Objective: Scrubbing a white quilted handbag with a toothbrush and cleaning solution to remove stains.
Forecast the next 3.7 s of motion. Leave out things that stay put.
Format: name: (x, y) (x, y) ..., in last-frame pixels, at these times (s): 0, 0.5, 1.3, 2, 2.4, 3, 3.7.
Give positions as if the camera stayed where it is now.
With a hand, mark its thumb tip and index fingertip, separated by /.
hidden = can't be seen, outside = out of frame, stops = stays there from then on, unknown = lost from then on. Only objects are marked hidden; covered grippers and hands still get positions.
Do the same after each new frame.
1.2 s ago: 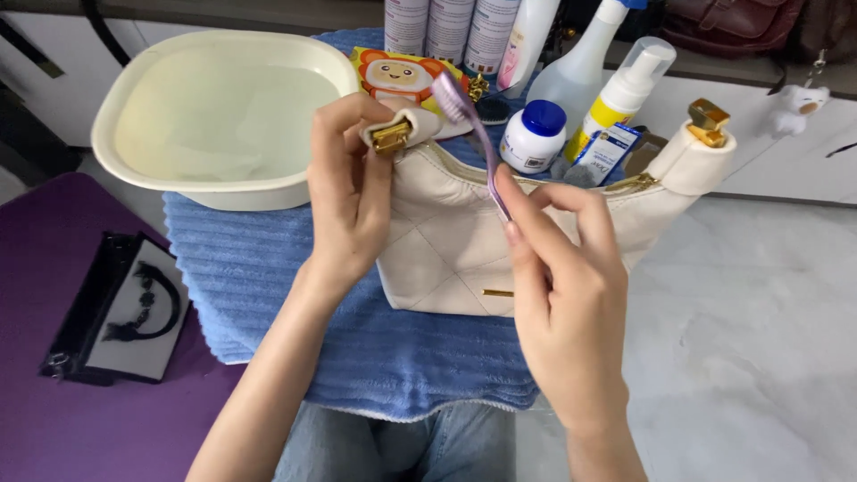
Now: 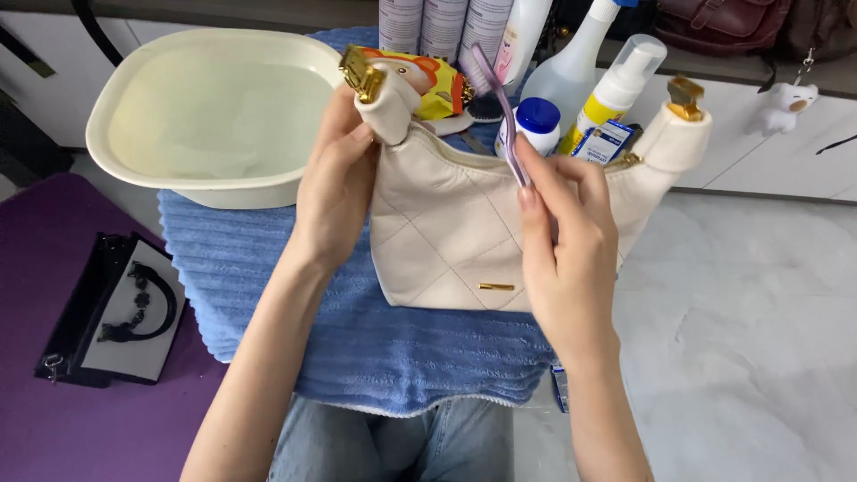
white quilted handbag: (495, 228) (475, 231) (483, 229) (477, 229) (496, 220) (509, 230) (513, 379)
purple toothbrush: (510, 137) (444, 173) (458, 164) (445, 192) (476, 234) (754, 294) (560, 185)
left hand: (373, 122)/(402, 84) (384, 117)/(389, 77) (383, 116)/(396, 76) (371, 122)/(372, 66) (372, 113)/(371, 59) (453, 188)/(434, 148) (446, 355)/(445, 358)
right hand: (532, 190)/(524, 142) (496, 226)/(460, 181) (497, 219)/(472, 176) (492, 235)/(462, 207) (525, 267)/(497, 240) (692, 298)/(707, 287) (575, 199)/(572, 189)

